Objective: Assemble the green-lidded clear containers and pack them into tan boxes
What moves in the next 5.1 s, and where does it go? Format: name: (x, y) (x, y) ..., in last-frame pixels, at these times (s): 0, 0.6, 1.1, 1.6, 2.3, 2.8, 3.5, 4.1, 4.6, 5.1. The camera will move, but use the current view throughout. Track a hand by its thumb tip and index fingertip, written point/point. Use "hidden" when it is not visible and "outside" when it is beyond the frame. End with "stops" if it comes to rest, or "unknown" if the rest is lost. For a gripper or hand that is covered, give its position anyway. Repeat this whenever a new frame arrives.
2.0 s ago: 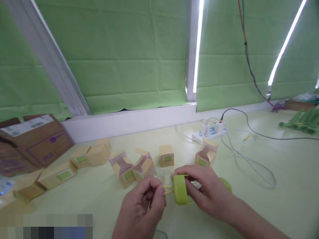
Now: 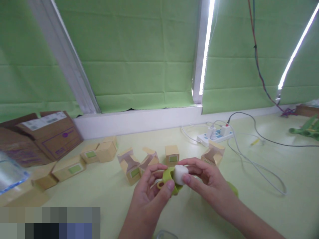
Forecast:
green lid: (170, 181) (171, 179) (171, 180) (171, 179) (169, 179) (172, 181) (173, 184) (163, 188) (167, 181) (168, 179)
white insert: (181, 175) (181, 177) (181, 177) (180, 178) (178, 183) (179, 185) (176, 175) (167, 177) (176, 181) (177, 182)
clear container with yellow sticker: (196, 183) (196, 183) (196, 183) (196, 183) (196, 183) (196, 183) (196, 183) (192, 173) (191, 183) (189, 182)
left hand: (175, 180)/(167, 171) (177, 180)/(167, 172) (177, 180)/(170, 171) (177, 182)/(171, 173) (172, 180)/(176, 168) (169, 180)/(174, 166) (176, 177)/(172, 164) (159, 169)/(164, 171) (172, 178)/(171, 169) (176, 183)/(169, 168)
right hand: (182, 177)/(178, 168) (179, 182)/(175, 169) (179, 180)/(179, 171) (178, 184)/(175, 176) (177, 193)/(177, 179) (180, 189)/(174, 180) (190, 174)/(184, 163) (190, 180)/(183, 163) (181, 196)/(179, 159) (179, 200)/(177, 169)

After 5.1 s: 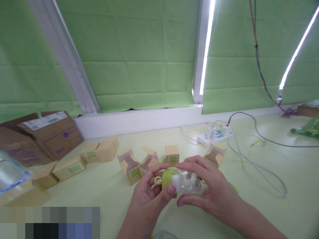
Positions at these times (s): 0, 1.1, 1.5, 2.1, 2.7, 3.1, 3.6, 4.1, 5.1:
green lid: (167, 179) (171, 179) (174, 178) (177, 175) (156, 167) (158, 170) (148, 176) (158, 184) (172, 181)
yellow loop: (158, 181) (162, 178) (167, 179) (169, 172) (151, 163) (150, 164) (144, 166) (155, 173) (172, 175)
white insert: (176, 182) (181, 180) (182, 181) (184, 178) (161, 177) (157, 181) (156, 188) (171, 199) hidden
clear container with yellow sticker: (188, 183) (184, 180) (185, 181) (187, 178) (160, 176) (156, 181) (152, 189) (166, 201) (175, 195)
tan box with green label: (214, 156) (214, 156) (214, 156) (214, 156) (214, 156) (208, 157) (178, 202) (181, 206) (181, 198)
left hand: (175, 183)/(169, 168) (172, 177)/(171, 168) (176, 185)/(174, 172) (174, 180)/(176, 167) (153, 169)/(155, 161) (153, 167)/(156, 162) (148, 173)/(155, 167) (168, 188)/(169, 170) (181, 198)/(176, 174)
right hand: (179, 201)/(177, 169) (181, 193)/(175, 166) (180, 193)/(177, 166) (176, 189)/(176, 165) (212, 149)/(212, 140) (207, 155)/(213, 136) (183, 205)/(177, 184) (182, 225)/(173, 199) (183, 213)/(189, 190)

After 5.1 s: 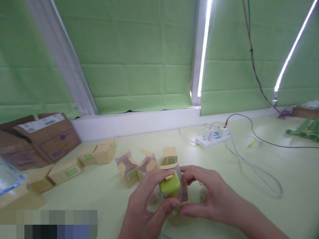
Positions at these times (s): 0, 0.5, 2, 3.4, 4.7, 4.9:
tan box with green label: (178, 200) (175, 200) (176, 196) (176, 190) (195, 161) (195, 161)
left hand: (179, 200)/(173, 177) (177, 197)/(171, 179) (168, 189)/(173, 181) (160, 187)/(170, 190) unknown
right hand: (180, 216)/(187, 192) (177, 214)/(181, 184) (180, 201)/(174, 188) (179, 202)/(173, 171) (188, 180)/(179, 176) (185, 185)/(174, 178)

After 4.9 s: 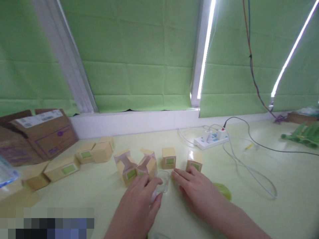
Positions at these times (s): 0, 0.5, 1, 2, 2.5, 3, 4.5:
yellow loop: (174, 176) (176, 176) (177, 181) (160, 174) (148, 170) (169, 181) (178, 179)
green lid: hidden hidden hidden outside (170, 183) (169, 195) (167, 185)
left hand: (155, 194)/(163, 186) (158, 187)/(165, 185) (158, 187)/(166, 186) (131, 166)/(130, 166) (147, 171)/(148, 170) (168, 180)/(171, 187) (169, 183)/(169, 171)
right hand: (183, 185)/(172, 178) (181, 182)/(178, 183) (182, 181)/(178, 184) outside/(133, 235) (174, 189)/(170, 167) (168, 201)/(165, 179) (175, 180)/(171, 176)

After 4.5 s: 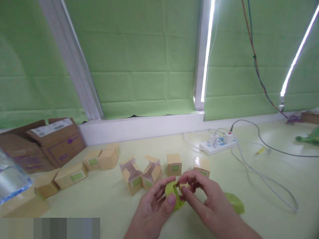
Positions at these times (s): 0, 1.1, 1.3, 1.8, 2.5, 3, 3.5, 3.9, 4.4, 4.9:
yellow loop: (185, 188) (184, 192) (183, 195) hidden hidden (187, 197) (189, 200) (177, 199) (168, 199) (157, 185)
green lid: (174, 195) (178, 194) (180, 195) (183, 194) (185, 196) (182, 199) (185, 203) (190, 201) (180, 200) (160, 184)
left hand: (176, 193)/(176, 179) (180, 195)/(179, 178) (183, 199)/(182, 180) (185, 202)/(181, 179) (182, 196)/(181, 198) (178, 196)/(177, 200) (184, 199)/(180, 205) (174, 196)/(173, 210) (187, 207)/(183, 187) (158, 175)/(162, 176)
right hand: (182, 189)/(178, 185) (181, 196)/(181, 193) (183, 199)/(181, 202) (186, 195)/(184, 206) (187, 200)/(178, 196) (190, 201)/(187, 194) (183, 192)/(181, 202) (188, 189)/(187, 199) (190, 190)/(182, 191) (213, 238)/(206, 204)

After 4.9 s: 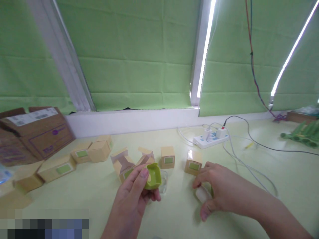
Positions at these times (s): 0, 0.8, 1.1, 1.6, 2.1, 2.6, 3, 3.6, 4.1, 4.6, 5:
yellow loop: (149, 177) (153, 185) (154, 188) (156, 185) (156, 191) hidden hidden hidden hidden hidden (144, 184)
green lid: (153, 176) (162, 182) (164, 184) (166, 180) (163, 182) (164, 181) (163, 181) (162, 180) (150, 178) (150, 184) (154, 179)
white insert: (203, 195) (178, 176) (175, 177) (175, 178) (173, 180) (175, 180) (174, 184) (172, 186) (150, 168) (154, 176) (163, 180)
clear container with yellow sticker: (163, 182) (163, 182) (163, 182) (163, 182) (163, 182) (163, 182) (163, 182) (163, 182) (163, 182) (163, 182) (174, 180)
left hand: (150, 167)/(154, 168) (165, 180)/(160, 172) (173, 192)/(163, 173) (172, 189)/(164, 171) (172, 185)/(166, 174) (170, 185)/(169, 168) (165, 185)/(167, 170) (160, 180)/(163, 169) (144, 165)/(149, 159) (146, 167)/(154, 163) (161, 175)/(158, 168)
right hand: (202, 225)/(197, 195) (176, 188)/(173, 169) (175, 185)/(173, 170) (174, 185)/(173, 171) (171, 192)/(168, 173) (175, 190)/(171, 172) (175, 194)/(170, 176) (175, 196)/(168, 174) (193, 161)/(186, 165) (167, 195)/(161, 187) (176, 192)/(174, 165)

